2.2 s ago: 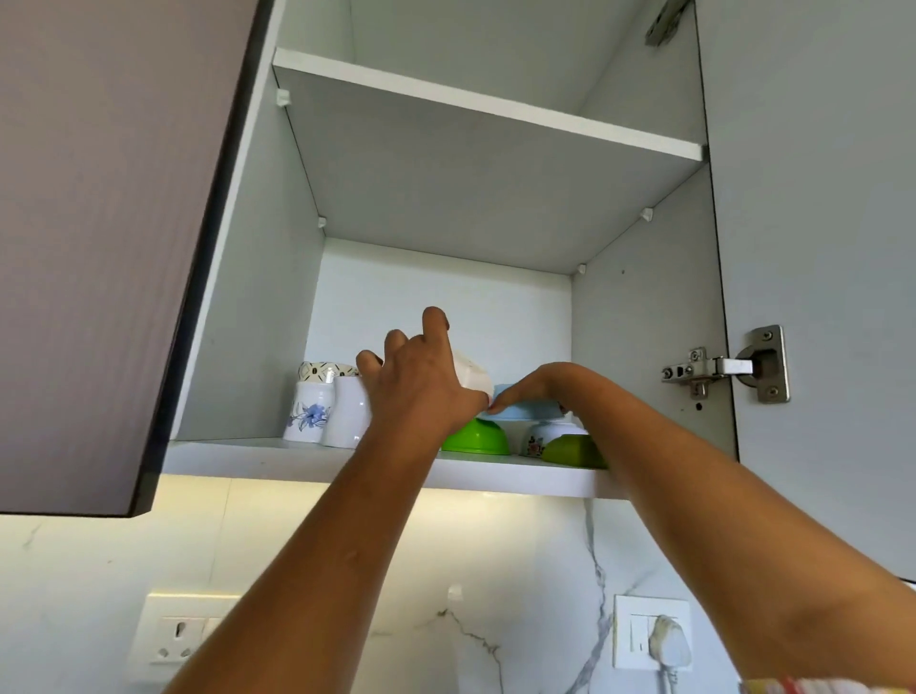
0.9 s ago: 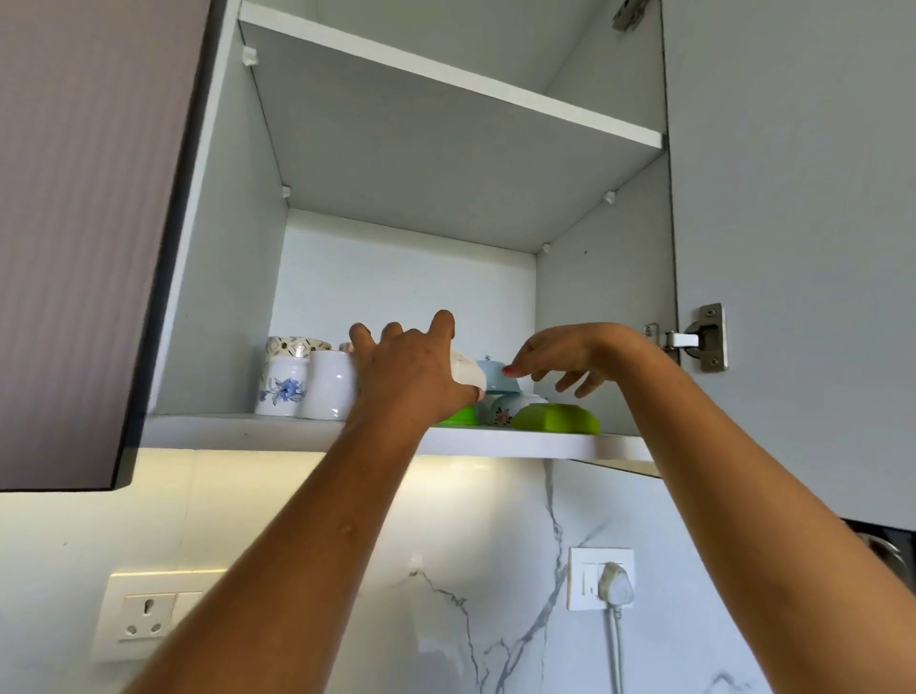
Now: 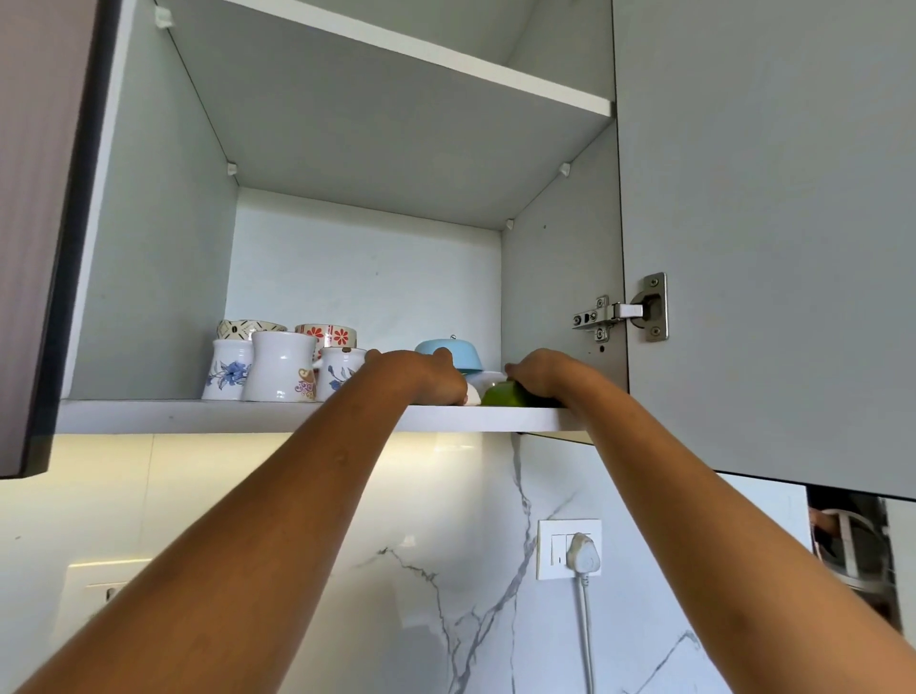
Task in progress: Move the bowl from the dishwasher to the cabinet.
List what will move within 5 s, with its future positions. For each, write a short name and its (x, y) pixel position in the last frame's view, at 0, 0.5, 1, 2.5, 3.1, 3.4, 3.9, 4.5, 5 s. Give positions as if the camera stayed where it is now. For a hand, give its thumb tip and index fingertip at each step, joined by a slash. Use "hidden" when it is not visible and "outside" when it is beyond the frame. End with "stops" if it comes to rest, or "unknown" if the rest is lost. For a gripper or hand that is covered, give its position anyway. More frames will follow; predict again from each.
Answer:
brown cabinet door with paper drawing: (773, 229) (773, 229) (773, 229) (773, 229) outside hidden hidden hidden (468, 45)
left hand: (457, 397)/(439, 376) (439, 378)/(436, 375) (431, 374)/(426, 377) (859, 329)/(780, 173) unknown
right hand: (504, 364)/(524, 374) (503, 369)/(517, 370) (503, 369)/(521, 367) (841, 321)/(857, 193) unknown

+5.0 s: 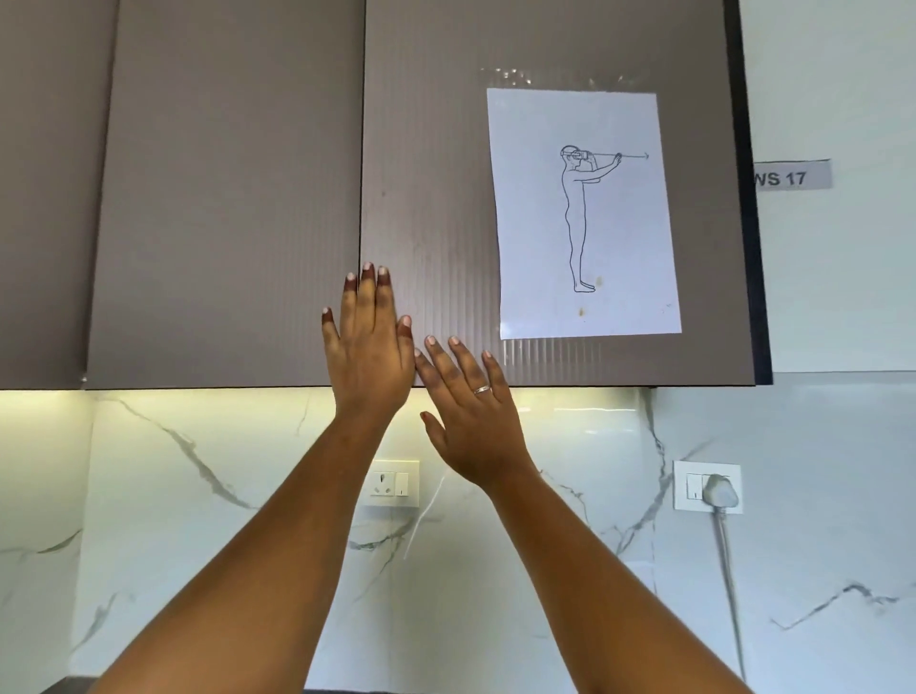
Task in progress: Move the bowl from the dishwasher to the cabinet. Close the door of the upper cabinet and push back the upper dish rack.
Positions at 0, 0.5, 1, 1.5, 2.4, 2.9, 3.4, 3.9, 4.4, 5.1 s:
brown cabinet door with paper drawing: (555, 179) (539, 227) (563, 265) (563, 265) hidden hidden hidden hidden hidden hidden
left hand: (406, 314)/(375, 271) (411, 338)/(387, 300) (417, 377)/(386, 334) (528, 610)/(491, 538) unknown
right hand: (426, 407)/(423, 351) (438, 408)/(428, 356) (452, 426)/(431, 368) (545, 640)/(533, 543) unknown

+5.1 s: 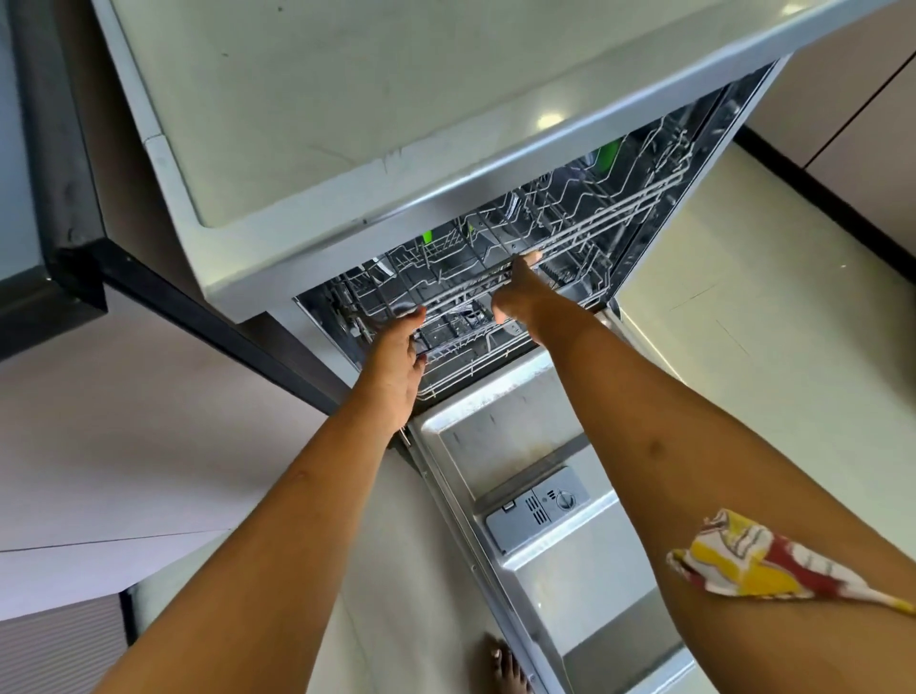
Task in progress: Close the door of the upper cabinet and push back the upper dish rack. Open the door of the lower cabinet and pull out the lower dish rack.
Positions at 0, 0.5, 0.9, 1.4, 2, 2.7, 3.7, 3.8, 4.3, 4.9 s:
pinkish cabinet door with black handle: (143, 436) (143, 436) (143, 436) (143, 436) (195, 392) (240, 459) (374, 427) (364, 428) (261, 489) (261, 489)
left hand: (425, 314)/(432, 312) (422, 362)/(426, 360) (348, 468)/(334, 450) outside outside outside outside/(405, 684) outside (557, 494)/(539, 481) (504, 415)/(475, 384)
right hand: (506, 316)/(522, 253) (504, 360)/(530, 281) (386, 487)/(397, 428) outside outside outside outside outside/(395, 678) (588, 481)/(568, 480) (548, 399)/(545, 368)

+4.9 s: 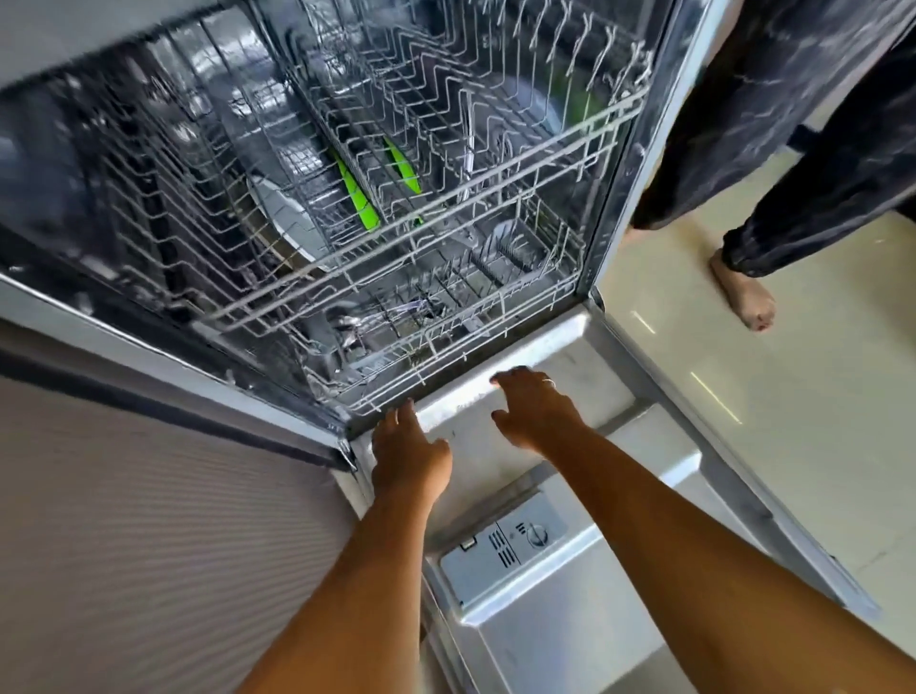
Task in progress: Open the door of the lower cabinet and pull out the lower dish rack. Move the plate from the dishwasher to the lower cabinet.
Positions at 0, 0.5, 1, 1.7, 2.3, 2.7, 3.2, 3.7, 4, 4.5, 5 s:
lower wire dish rack: (429, 293) (420, 289) (439, 308) (483, 385) (505, 412) (508, 410) (535, 423) stops
cream white plate: (291, 219) (291, 219) (291, 219) (291, 219) (291, 219) (291, 219) (368, 366) (368, 364) (362, 377) (480, 448) (592, 686)
speckled brown plate: (258, 229) (258, 229) (258, 229) (258, 229) (258, 229) (258, 229) (316, 367) (318, 359) (302, 374) (358, 508) outside
left hand: (437, 433)/(402, 394) (391, 400)/(372, 368) (424, 442)/(405, 411) (487, 580)/(478, 542) (494, 601)/(497, 583) (457, 507)/(462, 494) (347, 388)/(340, 384) (357, 383)/(342, 396) (333, 388)/(325, 406) (398, 528)/(402, 531) outside
right hand: (495, 411)/(493, 370) (451, 329)/(442, 314) (471, 364)/(464, 352) (558, 506)/(545, 476) (596, 568)/(583, 537) (598, 568)/(592, 550) (396, 432)/(386, 406) (396, 443)/(372, 395) (402, 463)/(377, 420) (567, 477)/(592, 458) outside/(661, 664)

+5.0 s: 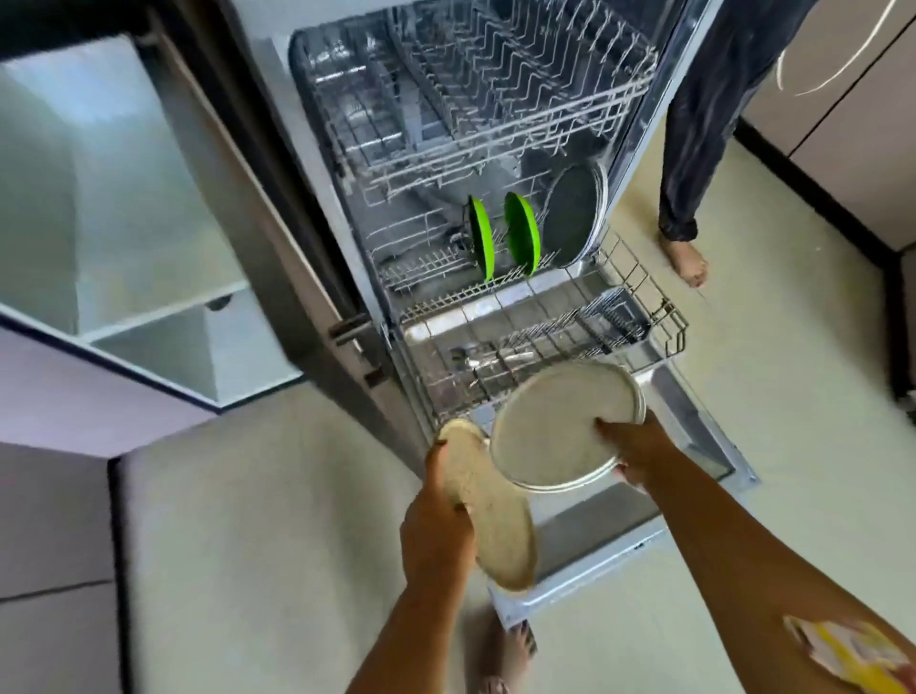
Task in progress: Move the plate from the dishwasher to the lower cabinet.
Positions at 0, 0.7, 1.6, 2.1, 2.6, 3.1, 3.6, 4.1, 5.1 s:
cream white plate: (567, 424) outside (60, 248) (109, 203) (150, 193) (159, 163) (144, 140) (144, 140) hidden
speckled brown plate: (488, 504) outside outside (104, 267) (155, 249) (157, 210) (160, 198) (180, 186) (216, 159)
left hand: (454, 493)/(435, 438) outside outside (99, 333)/(81, 270) (116, 283)/(136, 255) (132, 251)/(137, 207) (135, 243)/(143, 194) (134, 246)/(156, 201) (154, 310)/(143, 249)
right hand: (593, 418)/(609, 409) (232, 602)/(243, 553) (151, 277)/(104, 241) (165, 252)/(160, 258) (201, 258)/(208, 232) (180, 225)/(185, 207) (172, 216)/(177, 188) (173, 226)/(165, 207) (188, 269)/(203, 238)

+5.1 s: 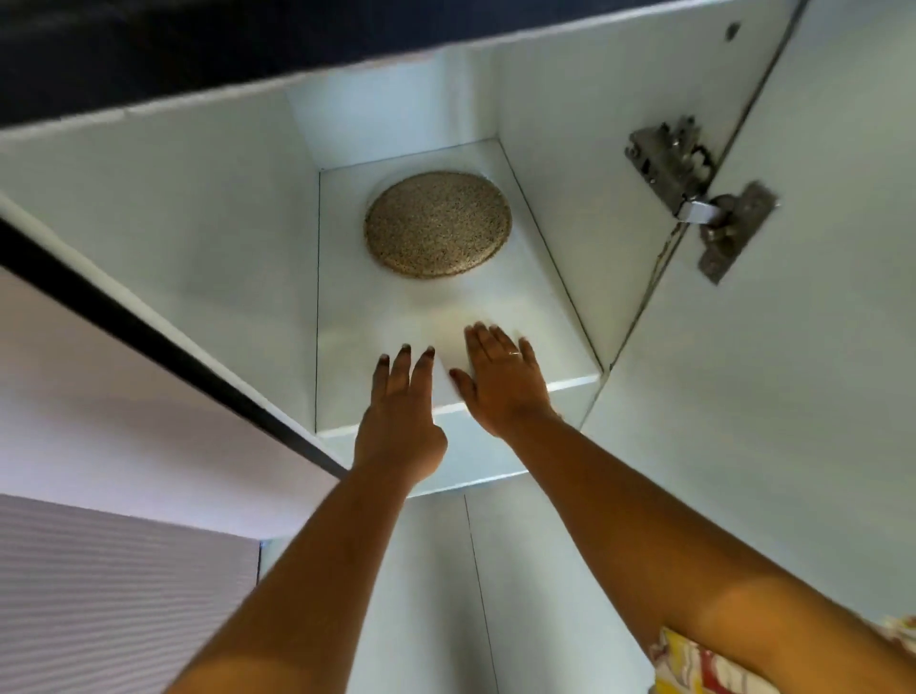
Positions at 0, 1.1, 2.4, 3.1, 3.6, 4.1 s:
left hand: (417, 423)/(422, 339) outside outside outside outside outside
right hand: (457, 366)/(473, 323) outside outside outside outside outside

